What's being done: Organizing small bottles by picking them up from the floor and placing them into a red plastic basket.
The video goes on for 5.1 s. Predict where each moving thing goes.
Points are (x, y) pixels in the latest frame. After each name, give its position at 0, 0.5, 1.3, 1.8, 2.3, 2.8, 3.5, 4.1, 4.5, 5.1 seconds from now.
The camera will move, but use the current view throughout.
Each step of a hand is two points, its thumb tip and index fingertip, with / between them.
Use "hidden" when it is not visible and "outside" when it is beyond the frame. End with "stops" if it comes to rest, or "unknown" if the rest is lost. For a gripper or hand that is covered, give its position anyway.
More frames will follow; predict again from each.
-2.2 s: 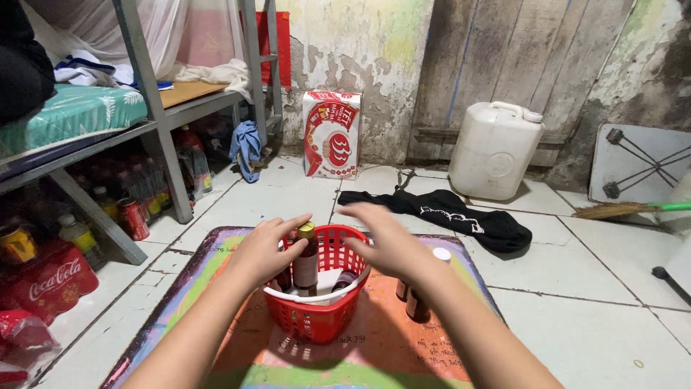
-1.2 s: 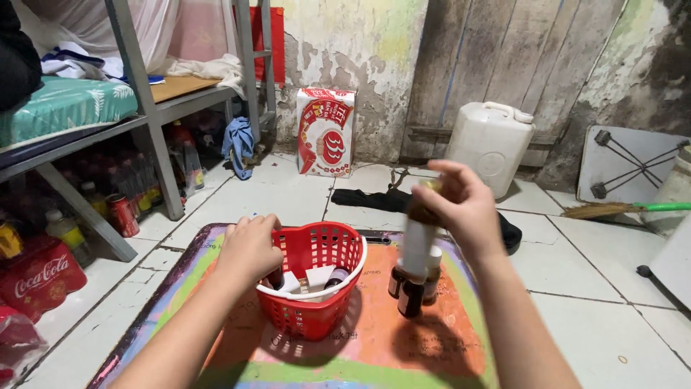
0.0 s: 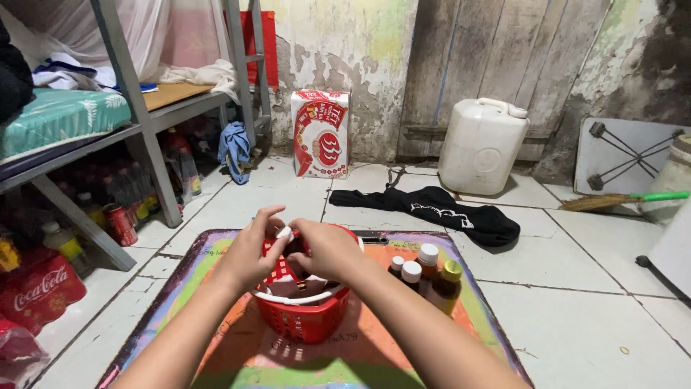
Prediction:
tall brown bottle with yellow-green cap: (444, 290) (444, 290) (437, 294) (307, 229) (273, 263) (265, 267) (260, 276) (255, 285) (269, 274) (269, 274)
medium dark bottle with white cap: (409, 280) (409, 280) (409, 280) (409, 280) (409, 280) (400, 293) (280, 271) (287, 268) stops
small reddish-brown bottle with white cap: (292, 246) (387, 248) (377, 289) (377, 289) (377, 289) (377, 289) (377, 289) (377, 289) (377, 289) (390, 266)
left hand: (285, 240)/(283, 210) (287, 250)/(287, 236) (285, 250)/(289, 229) (304, 262)/(283, 201) (292, 265)/(285, 229) (277, 235)/(270, 226) (284, 258)/(274, 212) (288, 248)/(282, 239) (286, 246)/(286, 225) (294, 250)/(291, 237)
right hand: (296, 258)/(294, 227) (380, 257)/(392, 228) (437, 285)/(441, 261) (319, 215)/(317, 186) (393, 266)/(389, 243) (408, 268)/(403, 253) (291, 252)/(281, 239) (324, 235)/(315, 217) (389, 271)/(374, 259) (393, 249)/(396, 229)

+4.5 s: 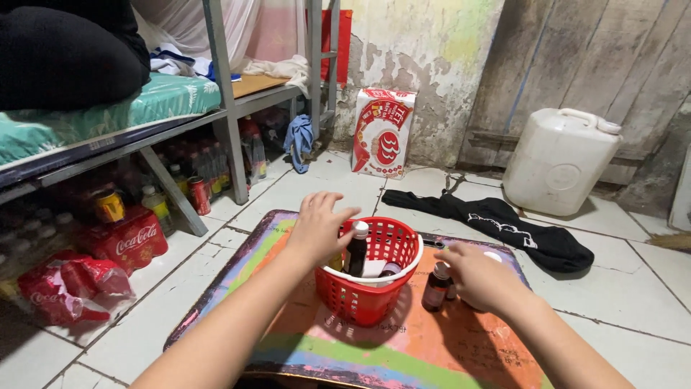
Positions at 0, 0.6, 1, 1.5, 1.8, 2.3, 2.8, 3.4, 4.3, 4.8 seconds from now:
medium dark bottle with white cap: (355, 250) (356, 253) (357, 252) (426, 272) (473, 286) stops
small reddish-brown bottle with white cap: (435, 287) (458, 265) (392, 239) (386, 243) (383, 246) (383, 246) (383, 246) (383, 246) hidden hidden
tiny dark bottle with white cap and white label: (459, 281) (459, 281) (459, 281) (459, 281) (459, 281) (409, 269) (364, 258) (369, 261) hidden hidden
large amber bottle with white cap: (488, 272) (488, 272) (488, 272) (488, 272) (500, 279) (499, 278) (495, 281) (490, 277) (400, 235) (389, 252)
left hand: (354, 232)/(356, 213) (360, 237)/(358, 224) (355, 235)/(354, 226) (401, 262)/(405, 230) (476, 279)/(475, 241) (466, 278)/(472, 259) (376, 255)/(360, 235) (383, 256)/(367, 238) (370, 243)/(363, 244) (363, 241)/(374, 227)
right hand: (453, 272)/(438, 258) (462, 250)/(467, 231) (389, 229)/(395, 215) (447, 234)/(446, 231) (475, 279)/(488, 247) (465, 283)/(488, 263) (477, 278)/(485, 267) (467, 275)/(488, 260) (390, 233)/(380, 225) (380, 231)/(378, 222)

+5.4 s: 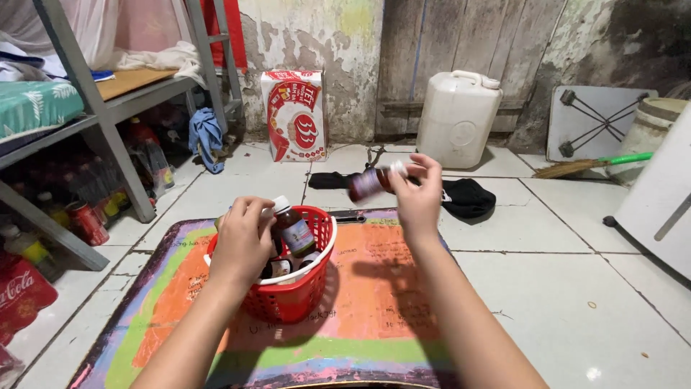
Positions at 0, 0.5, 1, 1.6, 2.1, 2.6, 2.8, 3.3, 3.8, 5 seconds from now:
tall brown bottle with yellow-green cap: (239, 244) (239, 244) (239, 244) (239, 244) (239, 244) (246, 258) (244, 260) hidden hidden (294, 189)
small reddish-brown bottle with white cap: (373, 182) (411, 243) (413, 246) (421, 247) (413, 250) (408, 241) stops
large amber bottle with white cap: (293, 229) (293, 229) (293, 229) (293, 229) (293, 229) (293, 229) (293, 229) (281, 233) (417, 246) (416, 261)
left hand: (273, 220)/(274, 208) (273, 220)/(276, 208) (313, 185)/(313, 172) (410, 243)/(407, 236) (312, 192)/(303, 181) (255, 228)/(246, 227) (256, 228)/(246, 228) (248, 232)/(247, 229) (241, 228)/(246, 223) (302, 191)/(292, 152)
right hand: (395, 169)/(416, 157) (404, 238)/(416, 220) (422, 248)/(413, 234) (422, 246)/(413, 236) (422, 253)/(410, 241) (431, 230)/(410, 238) (435, 200)/(436, 203) (269, 230)/(267, 202) (413, 218)/(441, 187) (436, 242)/(417, 233)

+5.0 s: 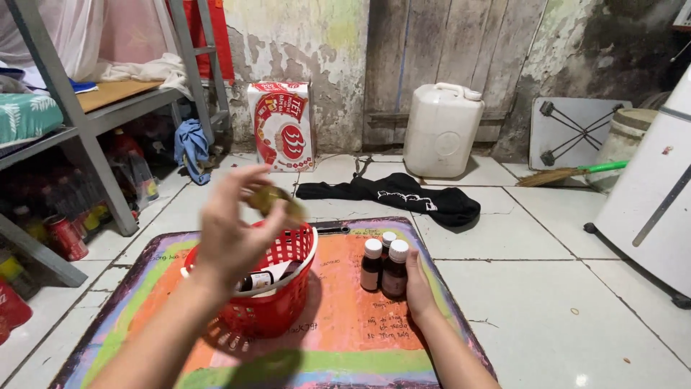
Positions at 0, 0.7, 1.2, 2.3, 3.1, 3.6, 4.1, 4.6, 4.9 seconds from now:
tall brown bottle with yellow-green cap: (272, 202) (370, 277) (370, 277) (365, 259) (230, 262) (231, 257) (234, 276) stops
tiny dark bottle with white cap and white label: (257, 281) (257, 281) (254, 269) (386, 296) (388, 291) (333, 257) (252, 263) stops
left hand: (279, 204)/(267, 166) (378, 262)/(368, 228) (258, 275)/(245, 263) (377, 269)/(377, 264) (234, 235)/(228, 224) (228, 227)/(223, 221) (228, 240)/(234, 225) (246, 249)/(238, 248) (246, 257)/(237, 248)
right hand: (416, 251)/(399, 243) (413, 253)/(396, 247) (416, 250)/(403, 243) (418, 252)/(409, 246) (375, 282)/(381, 272) (329, 234)/(343, 233) (243, 237)/(248, 232) (381, 256)/(391, 248) (383, 263)/(387, 249)

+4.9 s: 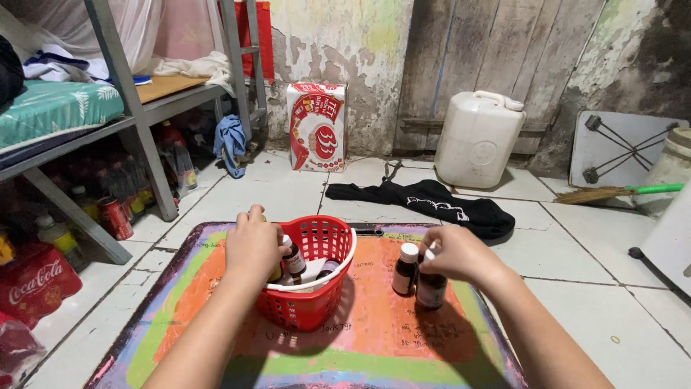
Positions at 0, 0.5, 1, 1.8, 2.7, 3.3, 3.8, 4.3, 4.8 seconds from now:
medium dark bottle with white cap: (405, 269) (405, 269) (405, 269) (410, 217) (330, 248) (288, 264) (288, 261) (280, 264) (280, 263)
small reddish-brown bottle with white cap: (425, 252) (425, 252) (412, 238) (389, 212) (358, 230) (337, 243) (391, 245) (384, 266) (386, 265)
large amber bottle with white cap: (431, 282) (325, 231) (312, 243) stops
left hand: (285, 251)/(278, 242) (285, 247)/(275, 238) (286, 239)/(280, 232) (282, 233)/(279, 228) (287, 207)/(280, 235) (293, 221)/(279, 238) (299, 241)/(276, 236) (295, 243)/(276, 239) (293, 244)/(276, 241)
right hand: (421, 269)/(425, 256) (319, 224)/(314, 199) (336, 224)/(341, 199) (389, 200)/(410, 193) (278, 249)/(284, 235) (338, 242)/(337, 185) (384, 240)/(394, 201) (373, 252)/(376, 221) (315, 235)/(308, 224)

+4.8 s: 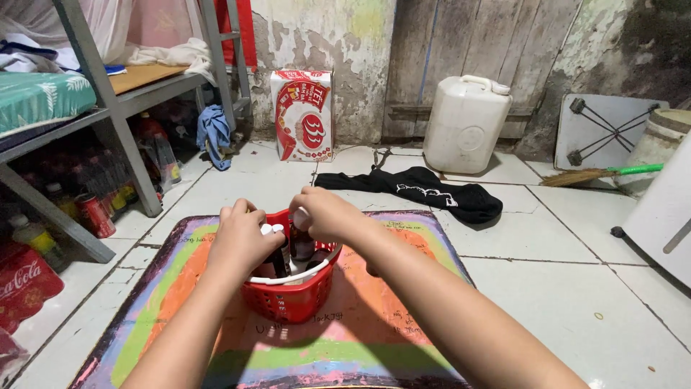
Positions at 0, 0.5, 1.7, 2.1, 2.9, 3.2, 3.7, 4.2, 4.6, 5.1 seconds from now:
tall brown bottle with yellow-green cap: hidden hidden hidden hidden hidden hidden (396, 259) (395, 267) (395, 273) (382, 263)
medium dark bottle with white cap: (266, 255) (266, 254) (270, 260) (267, 258) (268, 258) (309, 226) (412, 309) (403, 306) (418, 286) (427, 271)
tiny dark bottle with white cap and white label: (280, 247) (280, 250) (291, 249) (402, 251) (394, 267) (396, 267) (398, 265) stops
large amber bottle with white cap: (302, 238) (414, 232) (406, 241) stops
left hand: (281, 235)/(262, 233) (279, 232)/(260, 231) (263, 214)/(258, 233) (264, 211)/(250, 237) (268, 215)/(259, 225) (308, 181)/(292, 197) (419, 256)/(402, 270) (418, 235)/(402, 254) (418, 258)/(403, 249) (406, 283)/(368, 242)
right hand: (303, 226)/(295, 215) (404, 214)/(406, 192) (302, 251)/(289, 238) (406, 242)/(406, 226) (381, 282)/(416, 240) (376, 279)/(415, 243) (408, 276)/(435, 239) (411, 305)/(397, 274) (401, 299)/(407, 276) (417, 280)/(421, 264)

